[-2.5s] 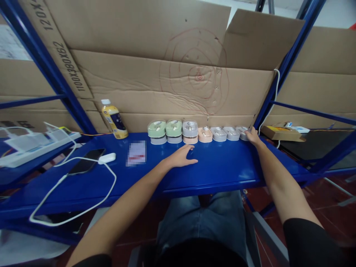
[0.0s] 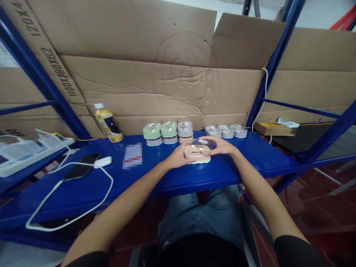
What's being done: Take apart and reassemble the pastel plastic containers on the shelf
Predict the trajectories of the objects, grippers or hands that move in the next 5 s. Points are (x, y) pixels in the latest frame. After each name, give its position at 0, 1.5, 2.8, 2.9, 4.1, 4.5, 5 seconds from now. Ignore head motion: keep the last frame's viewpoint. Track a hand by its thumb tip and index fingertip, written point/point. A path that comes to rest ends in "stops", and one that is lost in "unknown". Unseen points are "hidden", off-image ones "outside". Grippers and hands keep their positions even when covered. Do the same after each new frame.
peach plastic container body: (196, 154) (202, 148) (199, 135) stops
grey plastic container body: (185, 130) (185, 130) (192, 135) (196, 144) (188, 136) (193, 150) (193, 152)
clear plastic lid: (202, 144) (203, 145) (200, 131) stops
clear plastic lid: (185, 125) (185, 125) (192, 131) (196, 140) (213, 131) (202, 140) (193, 148)
left hand: (197, 161)/(194, 140) (191, 153)/(191, 145) (185, 138)/(180, 133) (189, 145)/(181, 134) (182, 140)/(184, 138) (194, 157)/(190, 138) (195, 159)/(191, 140)
right hand: (206, 155)/(198, 139) (208, 156)/(205, 142) (197, 138)/(197, 127) (201, 148)/(196, 136) (209, 131)/(209, 127) (200, 151)/(196, 136) (195, 160)/(188, 143)

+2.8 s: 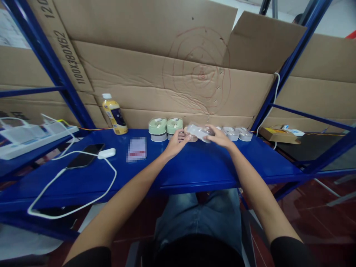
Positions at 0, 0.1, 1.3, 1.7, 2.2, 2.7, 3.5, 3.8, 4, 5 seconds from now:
peach plastic container body: (206, 134) (206, 133) (206, 133) (206, 133) (206, 133) (206, 133) (206, 133) (206, 133) (204, 134) (202, 154)
grey plastic container body: (198, 133) (202, 143) (194, 134) (199, 150) (199, 151) (223, 156) (243, 128) (246, 129) stops
clear plastic lid: (206, 130) (205, 129) (205, 129) (205, 129) (205, 129) (205, 129) (205, 129) (205, 129) (204, 130) (215, 137)
clear plastic lid: (199, 130) (203, 140) (220, 131) (209, 140) (199, 147) (223, 151) (243, 125) (247, 125) stops
left hand: (191, 137)/(185, 131) (194, 144)/(186, 132) (188, 138)/(190, 136) (199, 156)/(196, 137) (200, 159)/(197, 139) (196, 154)/(195, 144) (198, 155)/(197, 147) (197, 155)/(197, 147) (197, 155)/(196, 148) (199, 164)/(201, 148)
right hand: (203, 137)/(203, 126) (206, 148)/(202, 135) (216, 131)/(215, 127) (205, 151)/(202, 136) (199, 159)/(194, 141) (224, 166)/(224, 146) (241, 125)/(251, 120) (209, 132)/(211, 125) (202, 136)/(204, 129) (210, 141)/(209, 134)

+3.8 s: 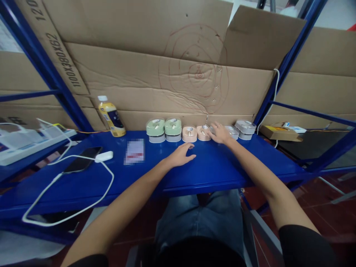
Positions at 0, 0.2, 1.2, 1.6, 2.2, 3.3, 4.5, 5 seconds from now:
peach plastic container body: (204, 134) (202, 134) (199, 156) (197, 138) (203, 153) (209, 150) (204, 135) (204, 135)
peach plastic container body: (189, 135) (189, 135) (189, 135) (189, 135) (189, 135) (189, 135) (191, 151) (198, 154)
clear plastic lid: (204, 130) (202, 130) (213, 137) (216, 133) (203, 148) (209, 146) (203, 130) (203, 130)
clear plastic lid: (189, 131) (189, 131) (189, 131) (189, 131) (189, 131) (189, 131) (190, 144) (209, 133)
left hand: (196, 156)/(195, 148) (195, 156)/(195, 148) (197, 165)/(199, 148) (191, 142)/(192, 141) (200, 162)/(195, 138) (193, 151)/(192, 141) (192, 146)/(186, 134) (197, 162)/(198, 152)
right hand: (207, 132)/(210, 125) (201, 136)/(202, 129) (208, 141)/(207, 134) (215, 134)/(214, 130) (204, 160)/(199, 142) (212, 160)/(213, 143) (188, 155)/(194, 139) (212, 135)/(211, 132)

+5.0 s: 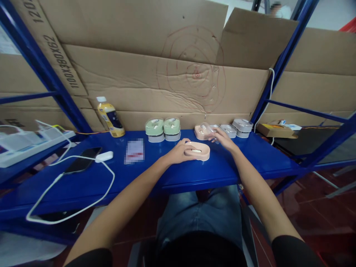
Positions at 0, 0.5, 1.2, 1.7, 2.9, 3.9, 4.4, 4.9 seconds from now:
grey plastic container body: (243, 134) (243, 134) (243, 134) (243, 134) (243, 134) (238, 134) (235, 134) (232, 135)
peach plastic container body: (201, 133) (201, 133) (201, 133) (201, 133) (201, 133) (201, 133) (195, 133) (191, 132)
grey plastic container body: (243, 127) (243, 127) (243, 127) (243, 127) (243, 127) (238, 127) (236, 127) (232, 126)
peach plastic container body: (197, 151) (199, 151) (193, 135) (197, 148) (212, 130) (229, 126) (221, 126) (217, 126)
grey lidded plastic container: (216, 131) (216, 131) (216, 131) (216, 131) (216, 131) (216, 131) (209, 131) (207, 132)
grey lidded plastic container: (229, 131) (229, 131) (229, 131) (229, 131) (229, 131) (229, 131) (222, 135) (217, 135)
clear plastic lid: (200, 129) (200, 129) (200, 129) (200, 129) (200, 129) (200, 129) (195, 129) (190, 129)
clear plastic lid: (243, 122) (243, 122) (243, 122) (243, 122) (243, 122) (238, 123) (235, 123) (231, 122)
clear plastic lid: (207, 131) (211, 132) (212, 130) (202, 142) (213, 126) (229, 122) (221, 122) (217, 122)
left hand: (197, 159)/(197, 151) (198, 158)/(199, 151) (189, 142)/(190, 138) (197, 157)/(191, 135) (195, 150)/(187, 135) (191, 147)/(188, 137) (182, 132)/(173, 121) (183, 130)/(176, 118)
right hand: (210, 133)/(209, 131) (210, 132)/(210, 131) (211, 132)/(210, 130) (205, 151)/(199, 138) (210, 136)/(214, 123) unknown

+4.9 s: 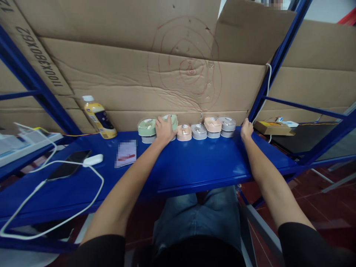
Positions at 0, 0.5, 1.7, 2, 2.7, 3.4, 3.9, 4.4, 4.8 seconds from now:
green plastic container body: (170, 123) (188, 152) (188, 138) (192, 151) (191, 152) (200, 124) stops
grey plastic container body: (172, 137) (172, 137) (172, 137) (172, 137) (172, 137) (172, 137) (170, 134) (176, 149) (196, 155)
clear plastic lid: (169, 118) (189, 147) (214, 131) (201, 137) (192, 148) (199, 120) stops
clear plastic lid: hidden (168, 130) (168, 130) (168, 130) (168, 130) (168, 130) (171, 136) (175, 143) (194, 147)
left hand: (178, 130)/(170, 117) (189, 162)/(195, 141) (184, 147)/(185, 142) (190, 157)/(190, 141) (191, 162)/(192, 142) (205, 127)/(192, 119) (183, 129)/(178, 125) (182, 151)/(174, 145) (194, 164)/(197, 146)

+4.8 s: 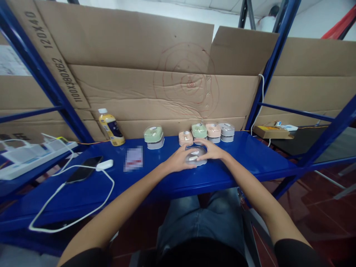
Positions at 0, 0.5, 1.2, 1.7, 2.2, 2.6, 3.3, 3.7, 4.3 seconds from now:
grey plastic container body: (195, 156) (196, 156) (195, 154) (191, 144) (195, 156) (197, 155) (182, 157) (171, 148) (171, 140)
clear plastic lid: (195, 151) (198, 147) (213, 136) (213, 136) (201, 145) (197, 150) (182, 153) (172, 143) (171, 135)
left hand: (196, 167)/(198, 150) (197, 164)/(194, 142) (196, 157)/(196, 155) (191, 151)/(190, 146) (198, 163)/(191, 142) (198, 165)/(191, 140) (184, 167)/(183, 150) (173, 156)/(170, 147) (164, 133)/(150, 125)
right hand: (197, 160)/(193, 143) (199, 150)/(198, 143) (210, 134)/(209, 137) (210, 134)/(208, 135) (200, 156)/(196, 140) (197, 162)/(191, 146) (192, 159)/(191, 144) (192, 155)/(192, 147) (193, 154)/(193, 149)

